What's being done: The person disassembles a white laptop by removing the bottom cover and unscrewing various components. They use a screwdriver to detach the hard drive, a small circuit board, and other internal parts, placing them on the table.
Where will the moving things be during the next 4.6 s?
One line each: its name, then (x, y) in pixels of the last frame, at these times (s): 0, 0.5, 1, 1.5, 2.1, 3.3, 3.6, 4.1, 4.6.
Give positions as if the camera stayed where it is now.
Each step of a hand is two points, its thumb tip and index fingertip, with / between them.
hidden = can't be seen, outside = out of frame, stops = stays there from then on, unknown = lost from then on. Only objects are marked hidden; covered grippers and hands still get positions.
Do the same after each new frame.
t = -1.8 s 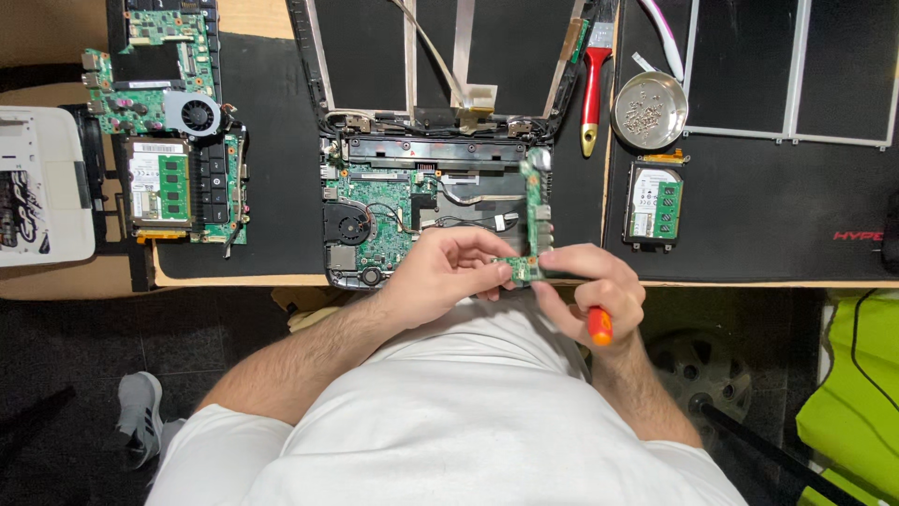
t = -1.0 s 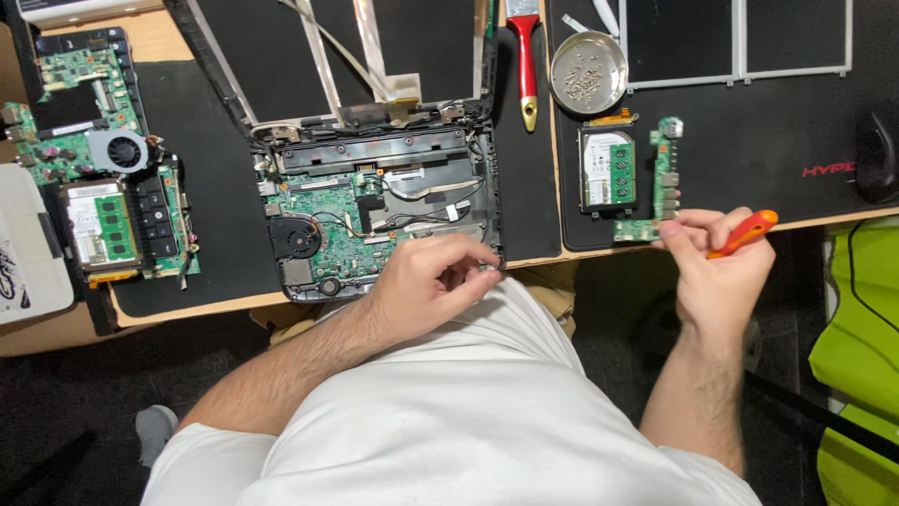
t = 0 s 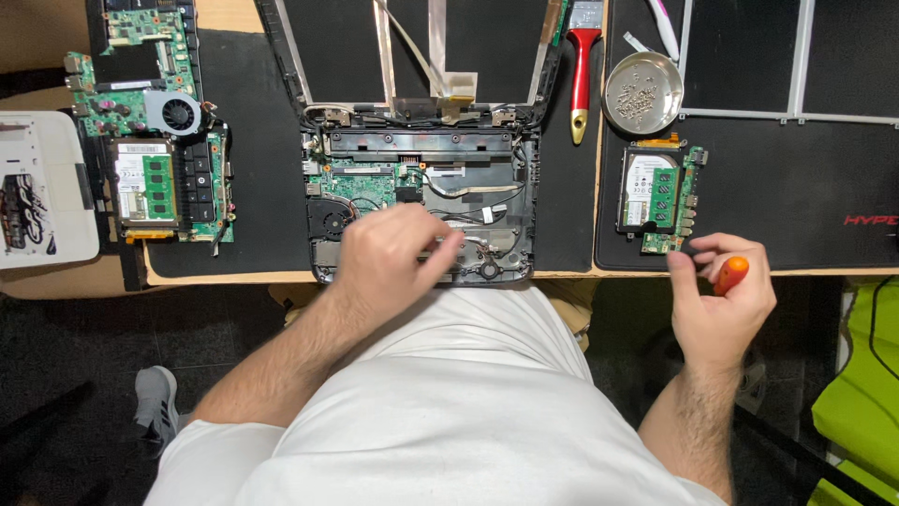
orange-handled screwdriver: (728, 277) (545, 289) (544, 281) (559, 267) (740, 217) (732, 211) (735, 211) (741, 219) (602, 237)
black cable with white tag: (461, 218) (468, 219) (464, 193) (516, 227) (719, 187) (696, 190) (695, 191) (687, 194) (687, 194)
left hand: (460, 231)/(448, 239) (453, 214)/(445, 217) (467, 227)/(465, 223) (505, 253)/(510, 244) (521, 300)/(527, 291) (520, 297)/(522, 292) (519, 297)/(521, 292) (516, 295)/(519, 291) (444, 281)/(433, 292)
right hand: (679, 249)/(709, 285) (509, 288)/(516, 295) (491, 267)/(490, 257) (514, 253)/(517, 256) (719, 211)/(725, 211) (698, 204)/(712, 187) (700, 199)/(712, 190) (706, 201)/(717, 194) (584, 239)/(559, 230)

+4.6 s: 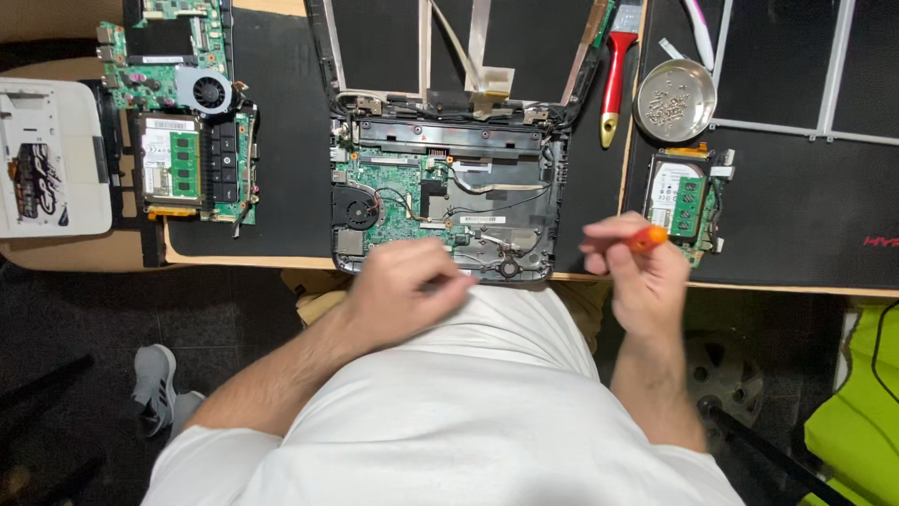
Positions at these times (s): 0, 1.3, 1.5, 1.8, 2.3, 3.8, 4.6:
orange-handled screwdriver: (632, 242) (505, 168) (443, 171) (384, 135) (418, 133) (461, 100) (481, 90)
left hand: (470, 276)/(458, 286) (331, 193)/(333, 179) (335, 205)/(325, 174) (322, 206)/(318, 174) (330, 192)/(326, 165) (329, 181)/(339, 141) (334, 187)/(340, 194)
right hand: (614, 243)/(587, 233) (470, 180)/(488, 132) (422, 192)/(424, 128) (366, 157)/(359, 104) (395, 146)/(400, 105) (456, 63)/(472, 33) (461, 74)/(510, 13)

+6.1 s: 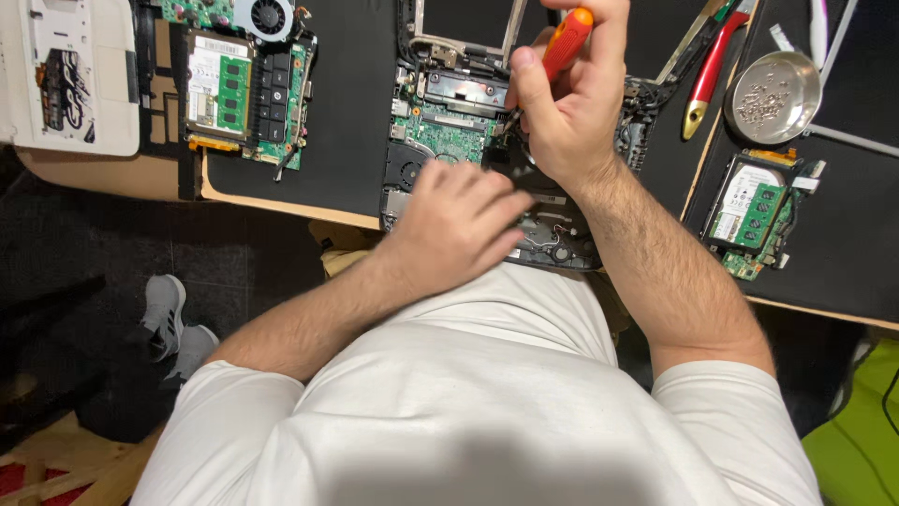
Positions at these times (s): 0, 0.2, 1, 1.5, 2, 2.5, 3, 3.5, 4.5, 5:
orange-handled screwdriver: (552, 59) (552, 58) (436, 192) (437, 194) (425, 218) (416, 211) (419, 206) (414, 205) (419, 200) (414, 194)
left hand: (526, 236)/(526, 197) (425, 179)/(434, 175) (430, 250)/(404, 222) (430, 249)/(406, 222) (432, 245)/(408, 221) stops
right hand: (524, 46)/(550, 13) (522, 50)/(553, 11) (421, 204)/(423, 179) (425, 206)/(420, 184) (414, 230)/(396, 218) (410, 219)/(398, 215) (416, 222)/(404, 208) (419, 205)/(391, 210) (416, 212)/(396, 189) (423, 187)/(394, 186)

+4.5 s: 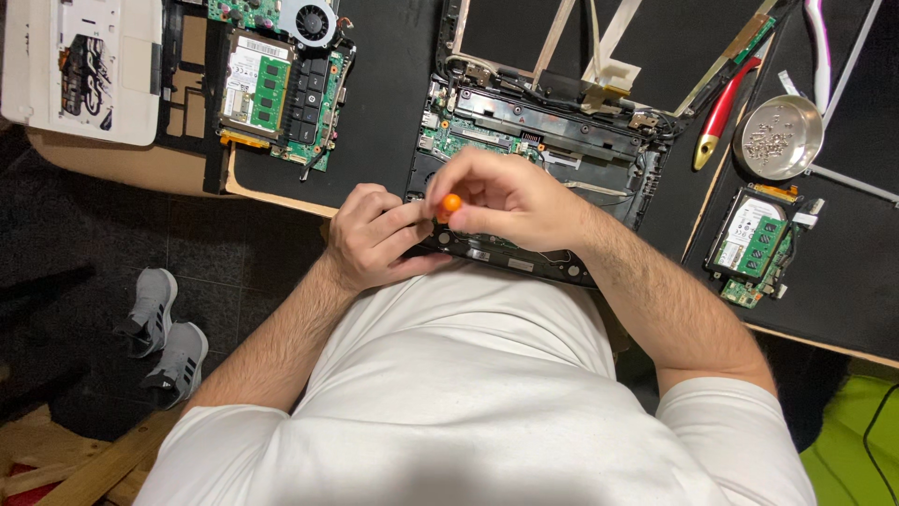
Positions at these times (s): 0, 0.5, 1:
right hand: (444, 220)/(427, 197) (454, 196)/(424, 193) (458, 187)/(427, 194)

